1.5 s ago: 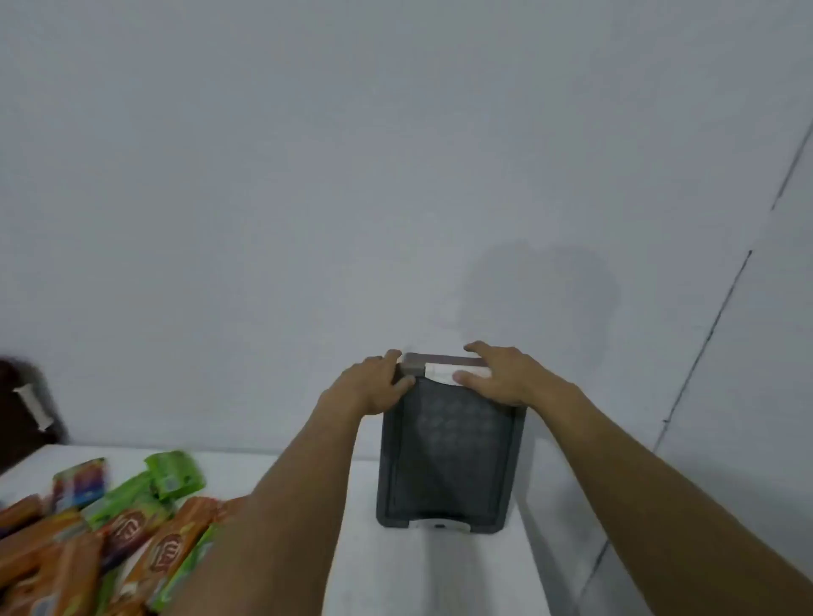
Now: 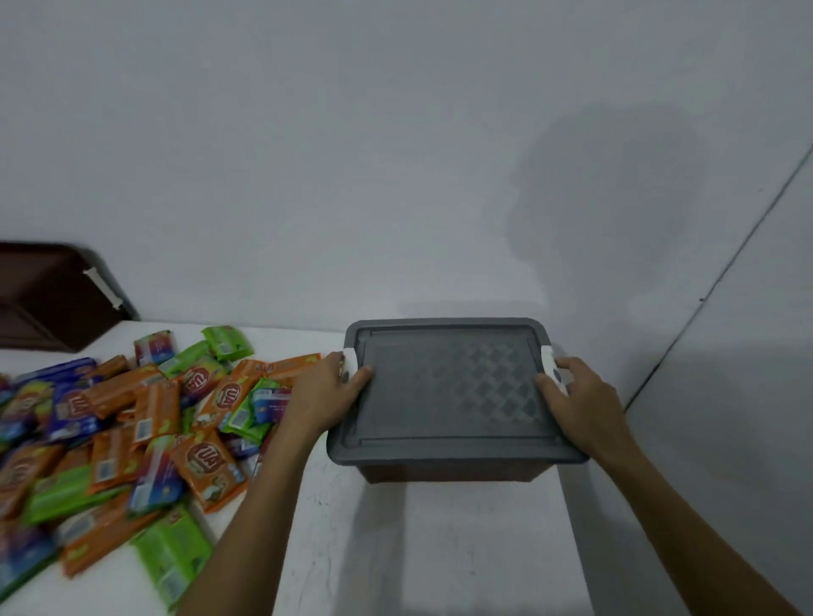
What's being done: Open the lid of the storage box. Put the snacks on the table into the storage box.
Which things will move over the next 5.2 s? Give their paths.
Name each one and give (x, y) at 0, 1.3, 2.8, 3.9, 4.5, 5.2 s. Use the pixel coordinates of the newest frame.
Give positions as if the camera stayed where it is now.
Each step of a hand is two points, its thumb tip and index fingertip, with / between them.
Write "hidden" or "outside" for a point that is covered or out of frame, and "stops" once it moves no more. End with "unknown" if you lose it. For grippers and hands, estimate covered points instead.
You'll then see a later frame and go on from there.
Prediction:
brown storage box: (455, 467) hidden (429, 486) (428, 484) (364, 553) (364, 568)
gray box lid: (453, 390) (429, 468) (448, 275) (446, 301) stops
left hand: (369, 363)/(348, 365) (321, 438)/(313, 427) (375, 283)/(367, 260) (350, 397)/(353, 375) (249, 458)/(260, 423) (221, 438)/(234, 425)
right hand: (541, 374)/(553, 362) (542, 467)/(538, 461) (520, 291)/(518, 265) (507, 406)/(505, 384) (436, 463)/(440, 434) (373, 427)/(381, 401)

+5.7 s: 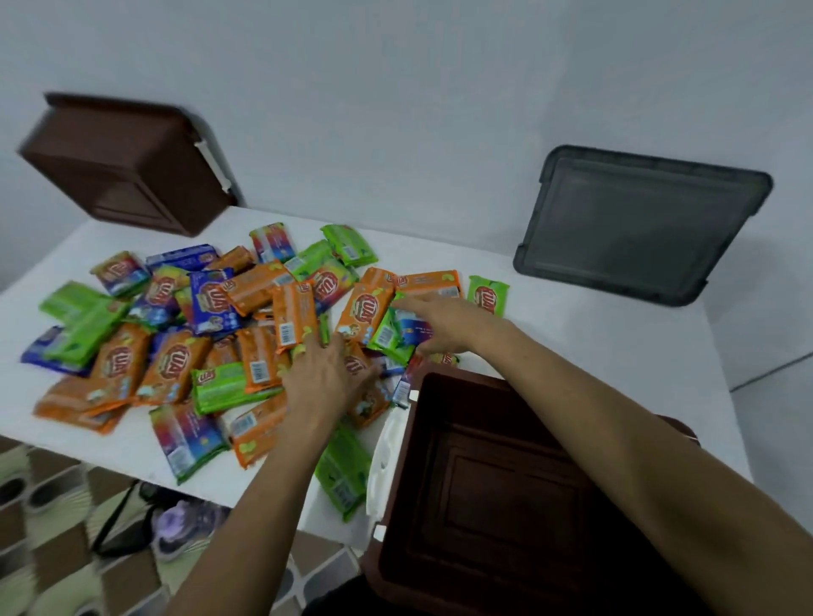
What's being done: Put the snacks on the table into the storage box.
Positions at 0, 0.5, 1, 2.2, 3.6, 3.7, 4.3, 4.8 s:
rainbow snack pack: (413, 326) (485, 310) (519, 437) (469, 452) stops
orange snack pack: (363, 385) (363, 340) (445, 346) (536, 421) (553, 468) stops
green snack pack: (486, 296) (486, 296) (486, 296) (486, 296) (478, 302) (481, 297) (527, 298) (585, 349)
green snack pack: (387, 334) (387, 334) (387, 334) (387, 334) (418, 316) (420, 317) (416, 293) (431, 320)
left hand: (383, 364)/(336, 345) (347, 324)/(347, 298) (418, 351)/(425, 324) (520, 429)/(531, 387) (435, 320)/(403, 290) (434, 326)/(405, 291) (426, 300)/(418, 264) (417, 348)/(407, 298)
right hand: (420, 349)/(393, 298) (489, 317)/(490, 291) (542, 453)/(537, 411) (579, 450)/(573, 423) (458, 307)/(494, 286) (452, 317)/(487, 290) (535, 300)/(533, 291) (625, 372)/(616, 345)

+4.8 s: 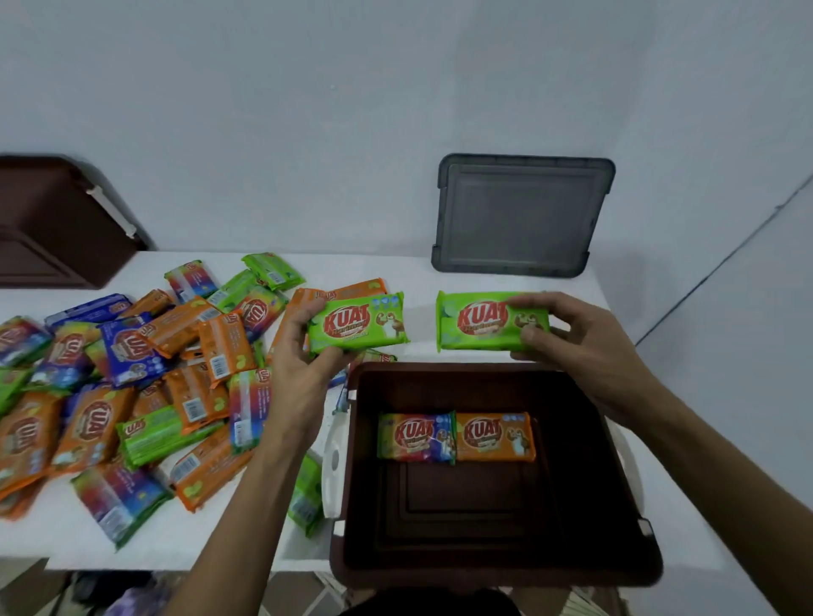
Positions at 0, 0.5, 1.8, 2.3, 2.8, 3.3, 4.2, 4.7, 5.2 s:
green snack pack: (492, 320) (418, 433) (402, 434) (402, 434) (402, 434) (402, 434) (402, 434) hidden hidden
green snack pack: (358, 323) (370, 344) (486, 435) (496, 436) stops
orange snack pack: (300, 309) (300, 309) (300, 309) (300, 309) (294, 333) (321, 308) (437, 418) (414, 425) (415, 430)
rainbow snack pack: (250, 406) (250, 406) (250, 406) (259, 397) (267, 388) (249, 372) (353, 342) (358, 344) (482, 388)
left hand: (348, 349)/(330, 305) (357, 365)/(347, 318) (379, 400)/(381, 373) (275, 379)/(267, 368) (288, 396)/(229, 371) (274, 373)/(233, 316) (339, 362)/(329, 327) (346, 361)/(337, 320) (454, 404)/(446, 343)
right hand: (522, 331)/(512, 310) (445, 437)/(426, 409) (522, 436)/(505, 412) (372, 328)/(369, 316) (320, 338)/(268, 334) (302, 317)/(291, 278) (476, 421)/(452, 407) (436, 427)/(431, 402) (520, 391)/(509, 377)

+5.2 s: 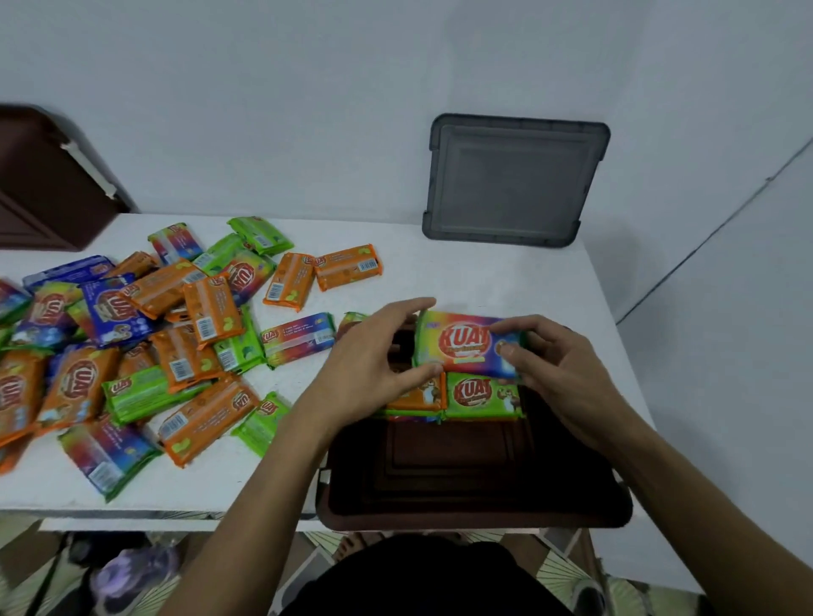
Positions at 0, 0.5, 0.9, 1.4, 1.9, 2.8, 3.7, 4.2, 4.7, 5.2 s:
rainbow snack pack: (467, 344) (477, 389) (449, 398) (449, 398) (449, 398) hidden hidden hidden hidden hidden
green snack pack: (263, 424) (263, 424) (263, 424) (263, 424) (253, 427) (410, 368) (401, 387) stops
orange snack pack: (206, 420) (206, 420) (206, 420) (228, 405) (224, 408) (304, 361) (395, 345) (491, 380) (460, 390) (463, 392)
green snack pack: (149, 394) (149, 394) (149, 394) (149, 394) (149, 394) (149, 394) (149, 394) (149, 394) (149, 394) (170, 390)
left hand: (439, 359)/(432, 299) (356, 346)/(361, 328) (318, 373)/(332, 358) (191, 456)/(185, 420) (204, 444)/(199, 398) (303, 392)/(267, 337) (397, 378)/(366, 319) (382, 394)/(379, 360) (356, 395)/(359, 363) (190, 397)/(157, 365)
right hand: (504, 346)/(494, 334) (495, 388)/(492, 365) (427, 384)/(428, 354) (212, 446)/(215, 406) (251, 453)/(250, 421) (429, 368)/(423, 361) (428, 358)/(424, 315) (520, 386)/(509, 359) (465, 368)/(472, 339) (211, 331)/(179, 311)

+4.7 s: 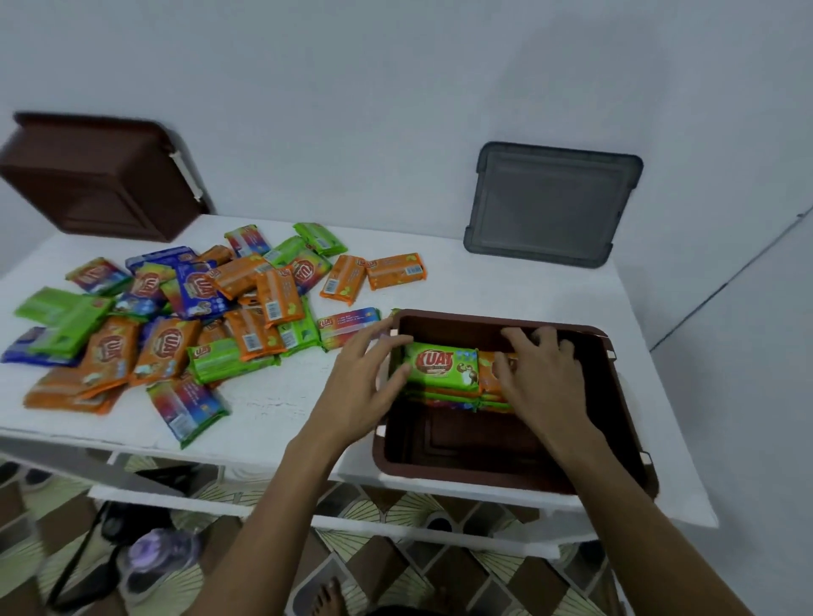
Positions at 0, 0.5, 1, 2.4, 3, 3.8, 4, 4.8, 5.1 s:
orange snack pack: (280, 295) (280, 295) (272, 288) (446, 351) (437, 356) stops
green snack pack: (226, 359) (240, 359) (222, 356) (382, 324) (421, 324) (512, 366) stops
orange snack pack: (253, 331) (253, 331) (253, 331) (253, 331) (253, 331) (253, 331) (253, 331) (243, 333) (252, 351)
rainbow snack pack: (187, 408) (187, 408) (187, 408) (187, 408) (187, 408) (187, 408) (187, 408) (181, 395) (172, 396)
left hand: (407, 363)/(408, 340) (256, 364)/(230, 335) (222, 369)/(215, 329) (367, 347)/(354, 312) (402, 339)/(398, 298) (406, 377)/(411, 357) (360, 381)/(368, 364) (212, 404)/(159, 387) (191, 409)/(154, 388)
right hand: (501, 353)/(508, 329) (281, 308)/(256, 289) (265, 319)/(255, 302) (472, 363)/(464, 341) (472, 328)/(468, 293) (537, 371)/(536, 352) (468, 356)/(472, 329) (243, 371)/(236, 344) (250, 400)/(253, 379)

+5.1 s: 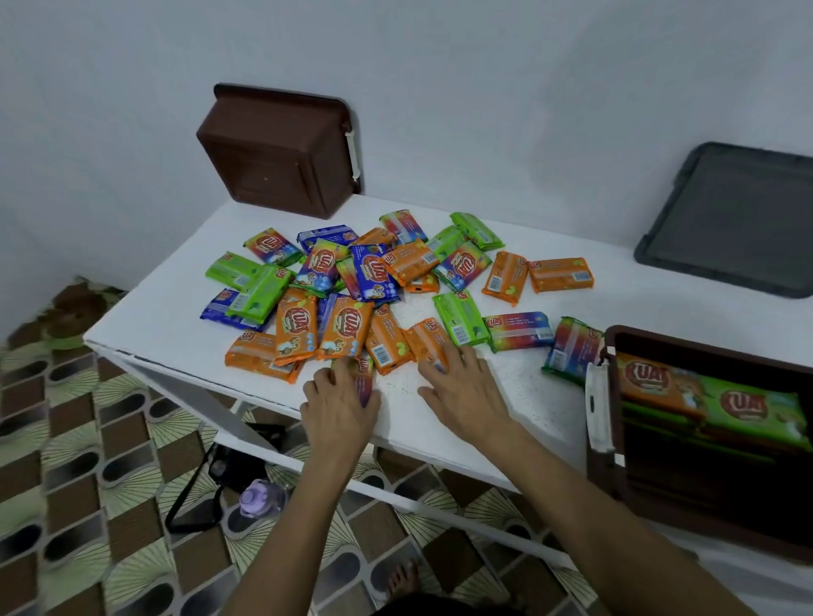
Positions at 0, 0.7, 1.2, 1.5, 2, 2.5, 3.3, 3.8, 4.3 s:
orange snack pack: (431, 343) (549, 345) (733, 449) (671, 456) (641, 457) stops
rainbow snack pack: (360, 377) (460, 349) (629, 367) (655, 381) (648, 380) (791, 425) (731, 481) stops
left hand: (378, 393)/(343, 366) (449, 355)/(440, 318) (598, 381)/(584, 322) (632, 392)/(611, 339) (616, 387)/(620, 335) (745, 437)/(745, 368) (681, 420)/(693, 393) (595, 348)/(602, 339) (487, 304)/(445, 291)
right hand: (431, 393)/(433, 372) (565, 354)/(560, 325) (787, 461)/(764, 441) (703, 475)/(678, 451) (682, 470)/(669, 468) outside (764, 489)/(746, 465) (707, 338)/(708, 343) (566, 280)/(543, 261)

